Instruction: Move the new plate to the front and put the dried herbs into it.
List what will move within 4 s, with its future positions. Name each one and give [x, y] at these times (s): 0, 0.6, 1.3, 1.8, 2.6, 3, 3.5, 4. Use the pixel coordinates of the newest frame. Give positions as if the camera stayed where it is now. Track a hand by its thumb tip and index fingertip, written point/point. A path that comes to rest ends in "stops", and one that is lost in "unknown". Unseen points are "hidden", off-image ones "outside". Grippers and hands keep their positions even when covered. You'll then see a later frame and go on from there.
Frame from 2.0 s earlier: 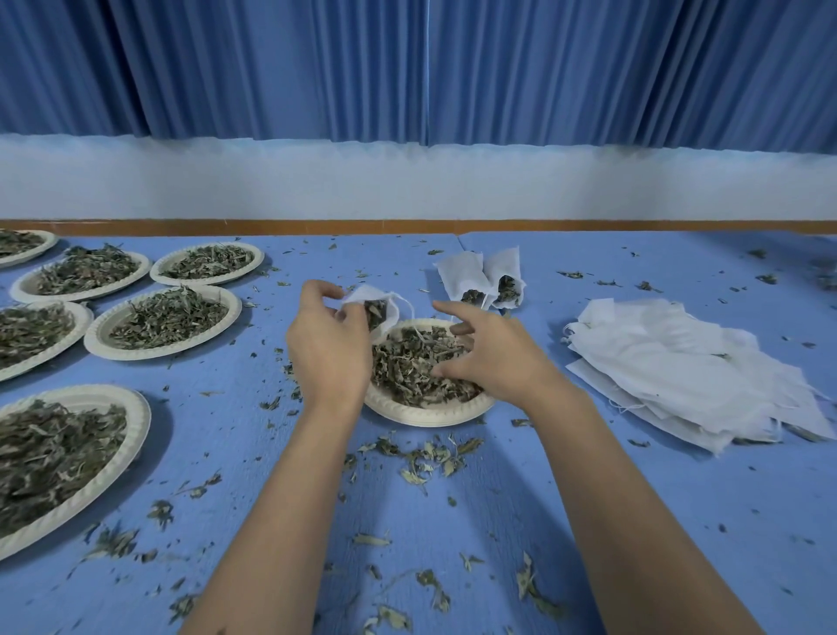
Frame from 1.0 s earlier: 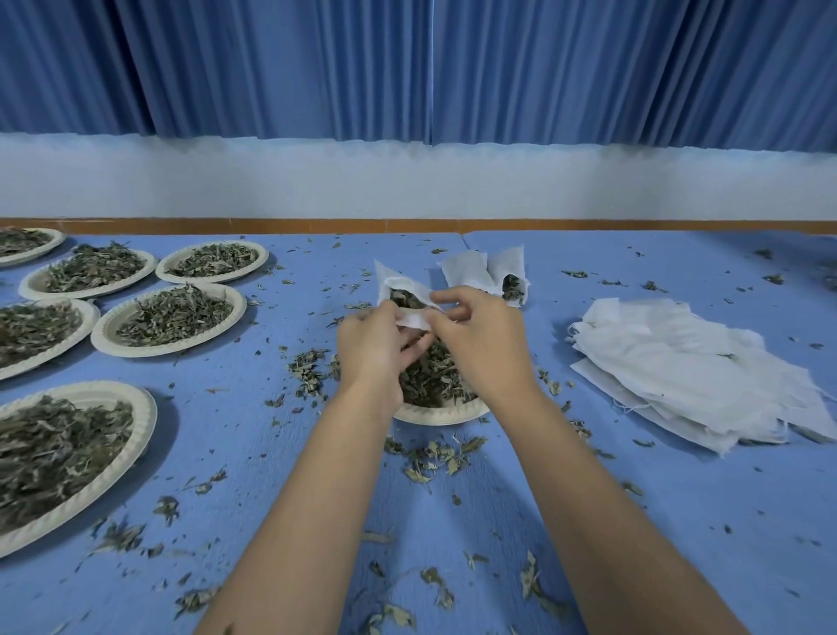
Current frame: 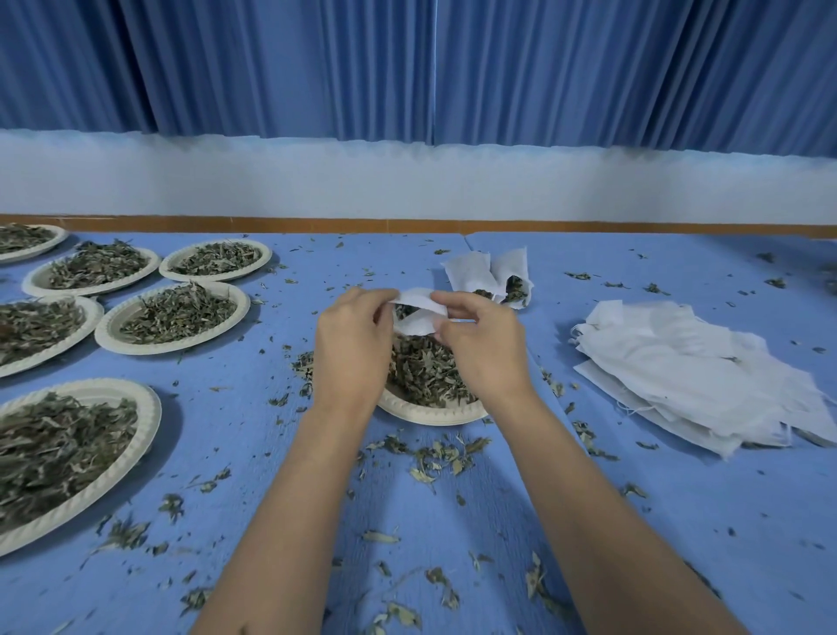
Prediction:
white drawstring pouch: [415, 310] [404, 309] [420, 309] [395, 307] [382, 307] [401, 315] [427, 316] [409, 308]
bunch of dried herbs: [426, 368] [413, 367] [457, 347] [445, 358] [450, 368] [450, 359] [450, 362] [438, 358]
left hand: [383, 296]/[388, 284] [381, 290]/[379, 277] [408, 299]/[406, 299] [420, 305]/[427, 310] [451, 343]/[438, 319] [436, 337]/[436, 327] [436, 324]/[436, 330] [405, 307]/[397, 302]
right hand: [438, 321]/[432, 291] [413, 374]/[422, 378] [467, 309]/[470, 300] [453, 331]/[439, 322] [441, 330]/[444, 321] [463, 321]/[458, 306] [455, 314]/[444, 311] [446, 321]/[442, 313]

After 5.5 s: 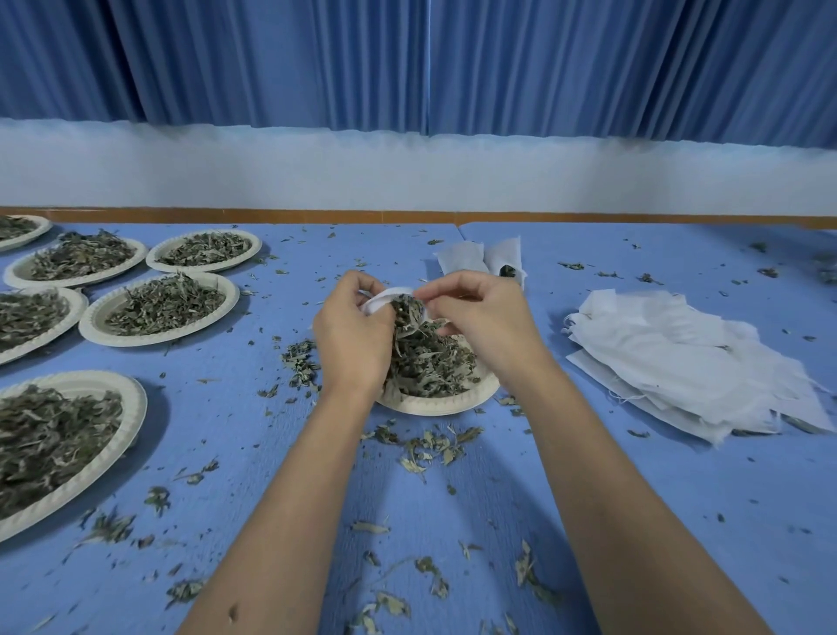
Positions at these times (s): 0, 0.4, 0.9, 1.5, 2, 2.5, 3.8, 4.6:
white drawstring pouch: [390, 300] [397, 290] [411, 292] [400, 297] [396, 292] [384, 280] [354, 319] [353, 319]
bunch of dried herbs: [421, 347] [423, 362] [428, 360] [410, 359] [410, 359] [403, 350] [435, 343] [423, 345]
left hand: [383, 298]/[387, 295] [392, 294]/[395, 282] [408, 291]/[414, 283] [382, 283]/[384, 276] [367, 285]/[372, 277] [357, 276]/[360, 270] [421, 300]/[429, 308] [403, 298]/[404, 295]
right hand: [432, 305]/[416, 298] [401, 324]/[400, 287] [423, 304]/[419, 299] [423, 303]/[416, 297] [406, 374]/[414, 365] [417, 366]/[414, 330] [450, 320]/[428, 309] [429, 314]/[421, 305]

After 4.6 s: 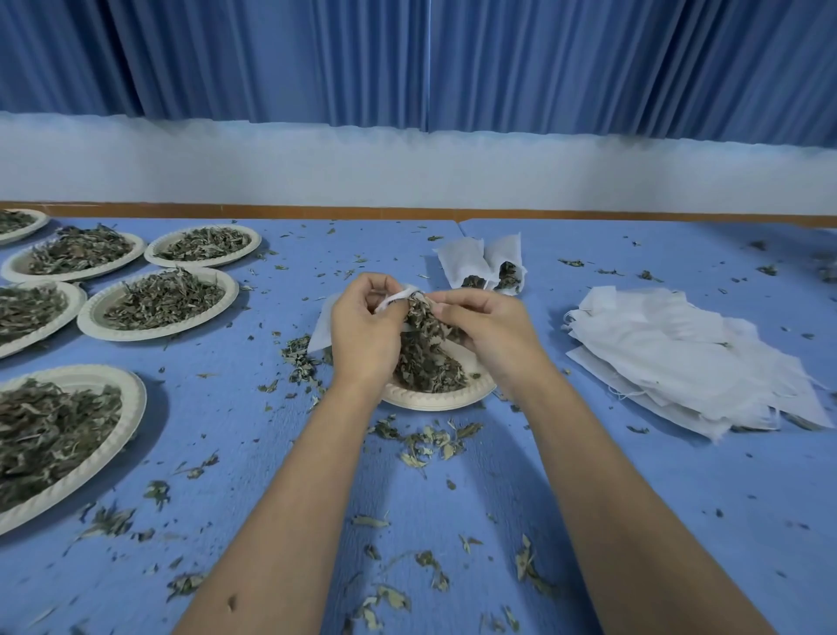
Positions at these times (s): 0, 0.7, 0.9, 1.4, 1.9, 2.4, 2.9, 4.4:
white drawstring pouch: [353, 314] [346, 307] [344, 311] [405, 303] [405, 302] [405, 297] [415, 299] [382, 278]
bunch of dried herbs: [424, 340] [430, 334] [431, 335] [431, 341] [426, 342] [419, 346] [425, 363] [425, 363]
left hand: [403, 293]/[404, 290] [444, 313]/[420, 290] [433, 308]/[417, 294] [440, 304]/[423, 295] [430, 301]/[415, 292] [385, 309]/[390, 298] [404, 295]/[406, 293] [357, 252]/[347, 256]
right hand: [429, 310]/[421, 300] [438, 300]/[419, 303] [452, 281]/[438, 277] [450, 299]/[440, 290] [447, 299]/[436, 292] [438, 308]/[428, 303] [438, 300]/[441, 300] [376, 349]/[393, 308]

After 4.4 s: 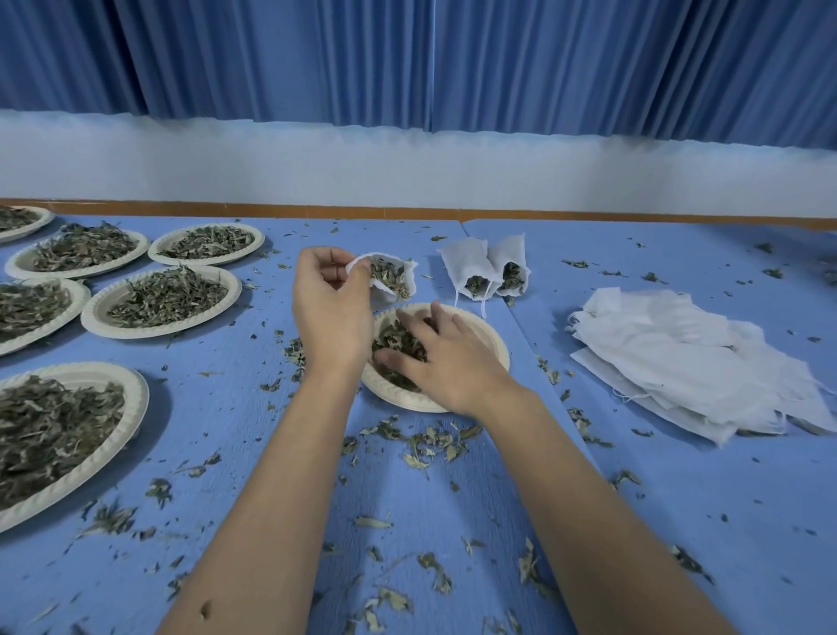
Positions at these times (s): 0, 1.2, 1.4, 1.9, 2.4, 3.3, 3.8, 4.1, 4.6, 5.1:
white drawstring pouch: [386, 278] [389, 285] [397, 288] [411, 290] [355, 295] [382, 278] [362, 274] [364, 280] stops
bunch of dried herbs: [399, 348] [402, 361] [408, 358] [440, 354] [441, 330] [455, 339] [445, 317] [436, 335] [432, 337] [429, 336]
left hand: [361, 251]/[351, 255] [364, 260]/[355, 260] [372, 264]/[364, 268] [386, 271]/[381, 279] [414, 286]/[413, 293] [481, 358]/[452, 310] [453, 324]/[429, 303] [433, 321]/[426, 311] [440, 321]/[419, 310] [437, 320]/[415, 307]
right hand: [379, 349]/[396, 308] [420, 362]/[399, 359] [432, 354]/[406, 348] [434, 352]/[424, 327] [436, 321]/[432, 303] [447, 314]/[461, 306] [454, 305]/[431, 302] [475, 291]/[452, 294] [449, 308]/[445, 300] [441, 308]/[437, 301]

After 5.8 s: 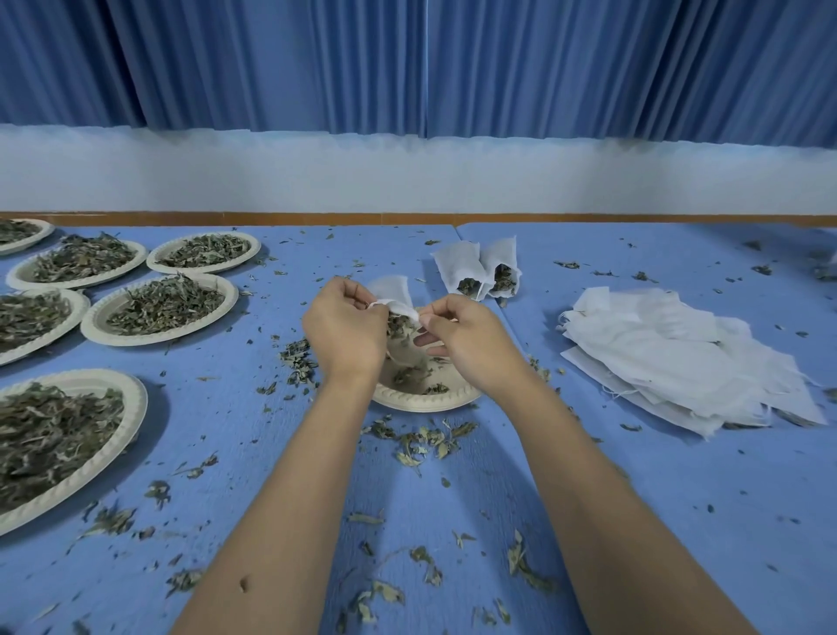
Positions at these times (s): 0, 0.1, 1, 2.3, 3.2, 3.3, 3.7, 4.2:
bunch of dried herbs: [402, 329] [405, 327] hidden hidden [401, 307] [389, 302] stops
left hand: [374, 301]/[373, 299] [392, 299]/[381, 301] [360, 320]/[377, 310] [402, 326]/[409, 321] [396, 280]/[396, 283] [376, 273]/[374, 273] [375, 268]/[375, 270] [367, 263]/[369, 266]
right hand: [421, 313]/[415, 320] [426, 310]/[419, 315] [418, 335]/[414, 339] [398, 317]/[395, 295] [413, 297]/[420, 283] [430, 303]/[428, 291] [417, 389]/[406, 363] [440, 339]/[442, 342]

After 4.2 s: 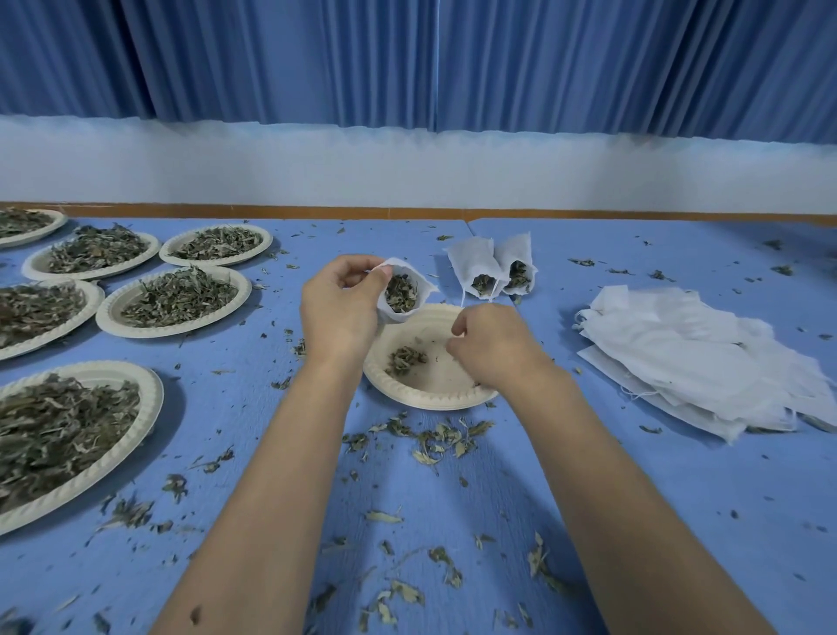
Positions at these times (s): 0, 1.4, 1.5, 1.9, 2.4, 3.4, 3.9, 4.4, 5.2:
bunch of dried herbs: [402, 293] [410, 300] [411, 300] [406, 299] [409, 295] [417, 284] [410, 280] [398, 273] [395, 278]
left hand: [385, 258]/[387, 260] [398, 273]/[399, 272] [399, 274]/[400, 272] [391, 273]/[390, 271] [394, 271]/[394, 271] [396, 265]/[395, 269] [386, 259]/[384, 260] [373, 254]/[370, 259] [372, 259]/[367, 262]
right hand: [456, 336]/[457, 339] [452, 326]/[436, 328] [423, 348]/[425, 347] [403, 367]/[388, 382] [428, 292]/[427, 289] [447, 271]/[437, 266] [473, 379]/[471, 380] [428, 331]/[409, 326] [425, 375]/[396, 382]

